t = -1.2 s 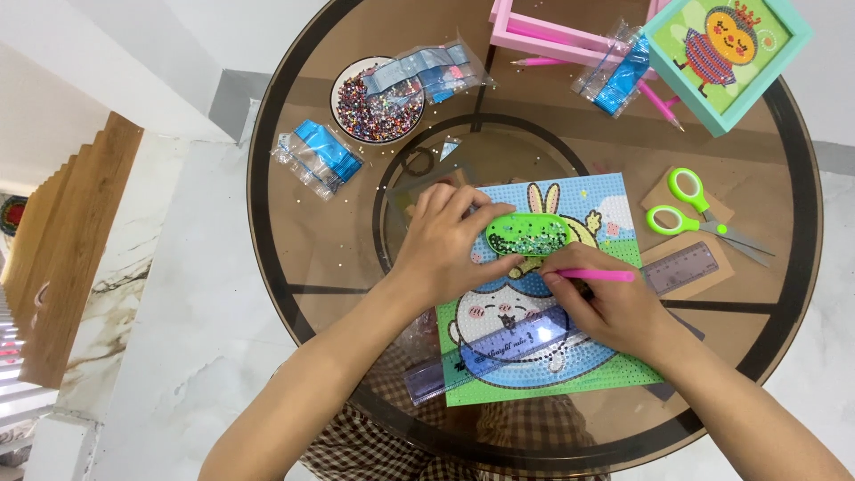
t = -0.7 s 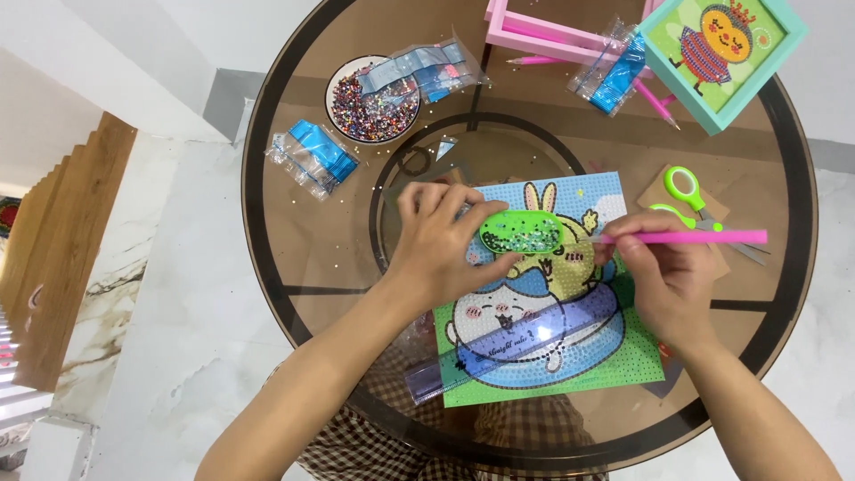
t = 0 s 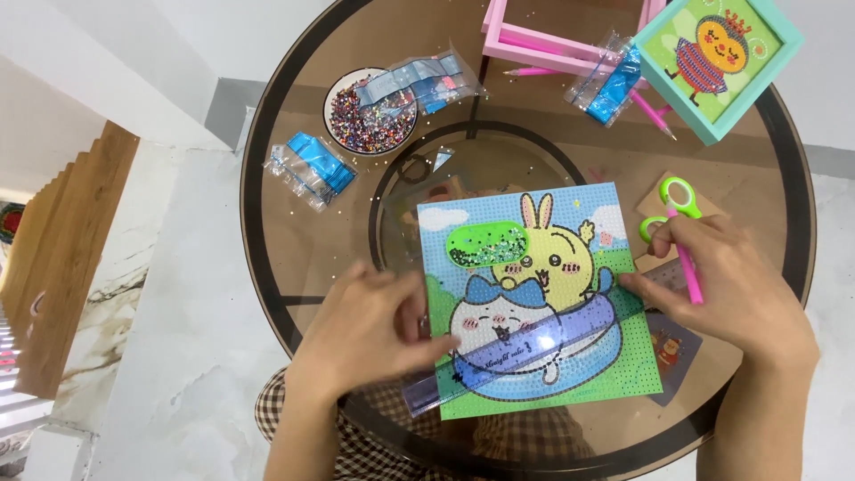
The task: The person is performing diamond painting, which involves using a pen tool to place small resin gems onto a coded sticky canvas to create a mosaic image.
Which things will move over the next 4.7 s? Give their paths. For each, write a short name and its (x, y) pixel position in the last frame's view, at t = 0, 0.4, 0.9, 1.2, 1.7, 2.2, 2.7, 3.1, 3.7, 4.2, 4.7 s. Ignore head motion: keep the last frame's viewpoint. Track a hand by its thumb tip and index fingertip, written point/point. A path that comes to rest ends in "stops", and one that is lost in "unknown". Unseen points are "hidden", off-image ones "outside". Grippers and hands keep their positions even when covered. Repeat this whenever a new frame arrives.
pink diamond painting pen: (685, 257) (687, 251) (676, 264) (687, 246) (681, 268) (602, 250) (573, 261) (568, 260) (569, 259) (610, 278) (595, 276)
green gem tray: (486, 244) (486, 244) (486, 244) (486, 244) (508, 242) (531, 219) (529, 219) (530, 220) (530, 219) (529, 210) (527, 212)
long translucent purple ruler: (521, 347) (511, 307) (520, 336) (523, 343) stops
left hand: (459, 344)/(414, 333) (428, 319)/(402, 323) (438, 354)/(402, 340) (489, 304)/(448, 220) (504, 269)/(488, 217) (516, 249)/(518, 195) (515, 251)/(514, 198) (514, 248)/(515, 197) (516, 249)/(514, 198) (516, 235)/(513, 184) (521, 239)/(512, 187)
right hand: (629, 280)/(669, 263) (629, 271)/(669, 261) (619, 287)/(668, 274) (653, 257)/(672, 257) (650, 249)/(622, 224) (547, 246)/(537, 240) (534, 252)/(520, 251) (531, 253)/(518, 249) (533, 252)/(517, 249) (556, 283)/(552, 288) (550, 277)/(544, 286)

